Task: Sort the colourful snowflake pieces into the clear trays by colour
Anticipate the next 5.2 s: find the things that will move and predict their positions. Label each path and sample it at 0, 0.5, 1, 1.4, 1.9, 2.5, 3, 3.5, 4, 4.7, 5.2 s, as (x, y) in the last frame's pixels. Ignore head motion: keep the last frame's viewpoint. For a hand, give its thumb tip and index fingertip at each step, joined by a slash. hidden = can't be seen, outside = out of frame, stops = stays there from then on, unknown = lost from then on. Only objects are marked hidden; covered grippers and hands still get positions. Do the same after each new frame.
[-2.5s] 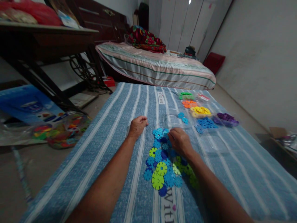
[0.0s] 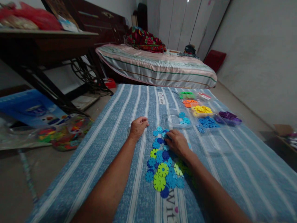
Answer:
light blue snowflake piece: hidden hidden hidden (173, 137) (172, 137) (187, 119) hidden hidden hidden hidden hidden
light blue snowflake piece: (189, 146) (189, 146) (189, 146) (189, 146) (189, 146) (189, 146) (188, 145) (187, 144) (187, 125) hidden hidden
right hand: (167, 139)/(166, 139) (165, 138)/(166, 137) (169, 137)/(169, 138) (178, 129)/(177, 131) (172, 140)/(174, 138) (183, 118)/(181, 118) (187, 140)/(183, 140) (191, 147)/(186, 148) (189, 127)/(185, 124) (175, 152)/(174, 151) (181, 131)/(179, 130)

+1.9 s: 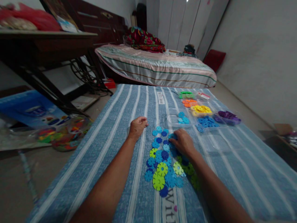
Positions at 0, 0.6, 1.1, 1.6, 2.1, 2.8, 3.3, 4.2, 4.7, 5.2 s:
light blue snowflake piece: (171, 137) (186, 118) hidden hidden hidden hidden hidden hidden hidden hidden
light blue snowflake piece: (188, 145) (188, 145) (187, 144) (186, 144) (186, 124) hidden hidden hidden hidden hidden
right hand: (171, 139)/(173, 137) (182, 118)/(180, 118) (186, 139)/(183, 139) (190, 146)/(186, 148) (188, 126)/(185, 124) (174, 152)/(173, 150) (180, 130)/(178, 129) (167, 152)/(165, 150) (169, 149)/(168, 150) (168, 150)/(168, 148)

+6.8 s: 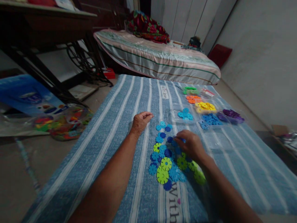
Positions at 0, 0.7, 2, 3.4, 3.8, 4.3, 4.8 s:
left hand: (153, 116)/(153, 116) (153, 115)/(151, 115) (153, 113)/(151, 115) (146, 110)/(146, 112) (143, 109)/(143, 111) stops
right hand: (176, 138)/(176, 141) (179, 137)/(177, 140) (179, 141)/(177, 142) (175, 143)/(173, 145) (178, 135)/(175, 136) (181, 131)/(178, 132) (175, 144)/(173, 141)

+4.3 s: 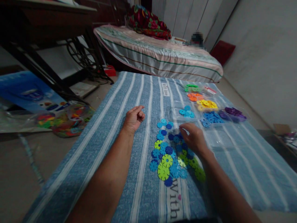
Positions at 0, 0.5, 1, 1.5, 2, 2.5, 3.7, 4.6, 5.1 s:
light blue snowflake piece: (164, 122) (164, 122) (164, 122) (164, 122) (164, 122) (164, 122) (162, 123) (186, 111) hidden
left hand: (144, 106)/(143, 108) (144, 108)/(143, 108) (153, 112)/(151, 112) (155, 114)/(153, 113) stops
right hand: (181, 129)/(178, 130) (176, 142)/(173, 139) (180, 130)/(180, 132) (174, 128)/(171, 128) (174, 129)/(169, 128) (173, 128)/(171, 127) (164, 125)/(164, 124) (183, 111)/(181, 110) (163, 126)/(164, 127)

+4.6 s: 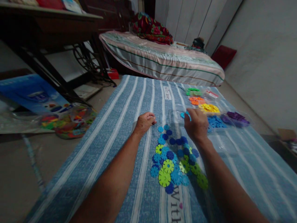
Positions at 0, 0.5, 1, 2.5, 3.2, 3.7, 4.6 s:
left hand: (156, 118)/(155, 117) (157, 118)/(155, 117) (157, 118)/(154, 117) (157, 118)/(154, 117) (150, 118)/(148, 114) stops
right hand: (185, 115)/(183, 114) (165, 130)/(166, 131) (174, 124)/(172, 129) (183, 127)/(180, 127) (192, 158)/(189, 155) (201, 124)/(200, 123) (189, 145)/(186, 145)

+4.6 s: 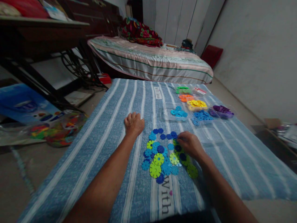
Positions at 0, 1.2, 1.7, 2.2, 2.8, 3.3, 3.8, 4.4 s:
light blue snowflake piece: (171, 147) (171, 147) (171, 147) (171, 147) (170, 147) (179, 116) hidden hidden
right hand: (179, 140)/(176, 140) (173, 138)/(172, 138) (174, 136)/(176, 139) (179, 115)/(179, 114) (171, 148)/(171, 148) (179, 119)/(177, 118) (175, 157)/(173, 154) (176, 147)/(176, 148)

